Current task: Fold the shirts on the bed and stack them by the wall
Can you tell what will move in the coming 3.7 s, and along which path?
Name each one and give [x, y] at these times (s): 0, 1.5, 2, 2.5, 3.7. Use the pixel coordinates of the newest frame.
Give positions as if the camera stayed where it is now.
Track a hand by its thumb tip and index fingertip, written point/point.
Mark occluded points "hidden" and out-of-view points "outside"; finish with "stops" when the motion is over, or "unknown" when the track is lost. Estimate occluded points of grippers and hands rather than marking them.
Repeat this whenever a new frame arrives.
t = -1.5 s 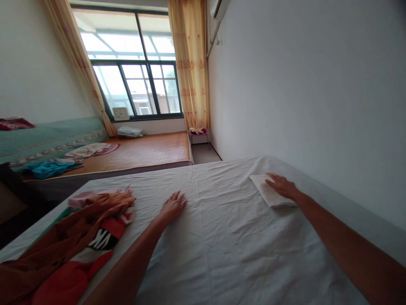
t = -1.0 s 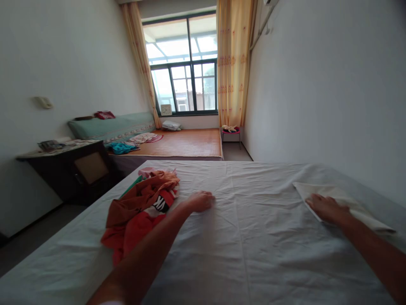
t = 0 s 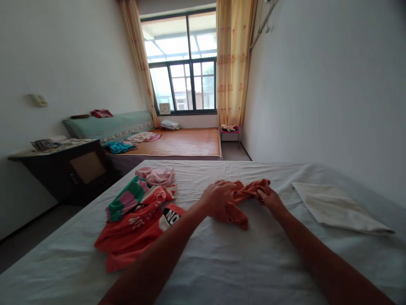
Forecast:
orange cartoon-print T-shirt: [238, 199] [236, 176] [234, 191] [242, 187] [233, 195]
left hand: [231, 195]/[238, 187] [197, 145]/[200, 144] [208, 201]/[209, 195] [201, 190]/[203, 190] [202, 169]/[204, 166]

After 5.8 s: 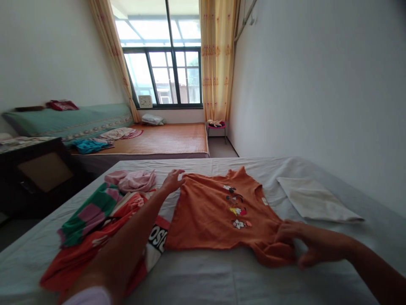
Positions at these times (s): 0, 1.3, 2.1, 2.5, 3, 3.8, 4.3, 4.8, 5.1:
orange cartoon-print T-shirt: [222, 213] [224, 196] [220, 197] [224, 197] [219, 196] stops
left hand: [186, 180]/[185, 175] [190, 204]/[193, 199] [214, 216]/[212, 201] [241, 198]/[236, 200] [237, 192]/[236, 193] [243, 198]/[247, 201] [236, 197]/[241, 199] [187, 178]/[189, 174] [185, 178]/[189, 179]
right hand: [303, 265]/[281, 247] [266, 200]/[261, 197] [252, 211]/[248, 198] [260, 189]/[261, 191] [255, 189]/[255, 186] [262, 191]/[255, 192] [261, 194]/[257, 194] unknown

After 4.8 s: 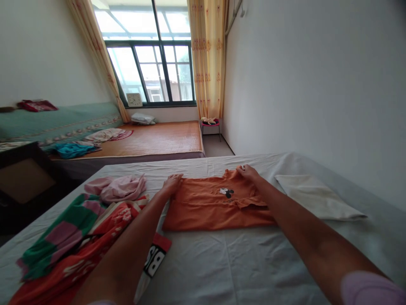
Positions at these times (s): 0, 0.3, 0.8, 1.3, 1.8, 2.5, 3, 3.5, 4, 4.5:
orange cartoon-print T-shirt: [217, 202] [218, 202] [222, 209] [221, 207] [220, 207] [216, 208] [216, 208] [216, 207] [218, 209] [224, 208]
left hand: [181, 181]/[183, 176] [179, 182]/[183, 182] [181, 199]/[188, 197] [240, 203]/[242, 191] [235, 195]/[234, 185] [243, 205]/[241, 193] [182, 188]/[186, 184] [168, 186]/[168, 191] [177, 205]/[175, 206] [178, 199]/[170, 201]

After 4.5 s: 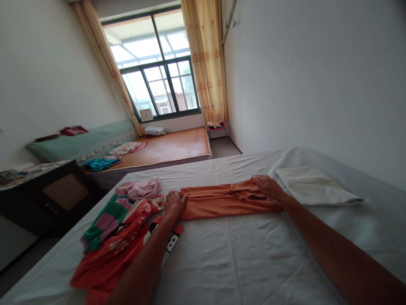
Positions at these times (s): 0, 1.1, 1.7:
orange cartoon-print T-shirt: [225, 200] hidden [248, 196]
right hand: [254, 179]/[250, 179] [275, 170]/[269, 173] [237, 196]/[234, 188]

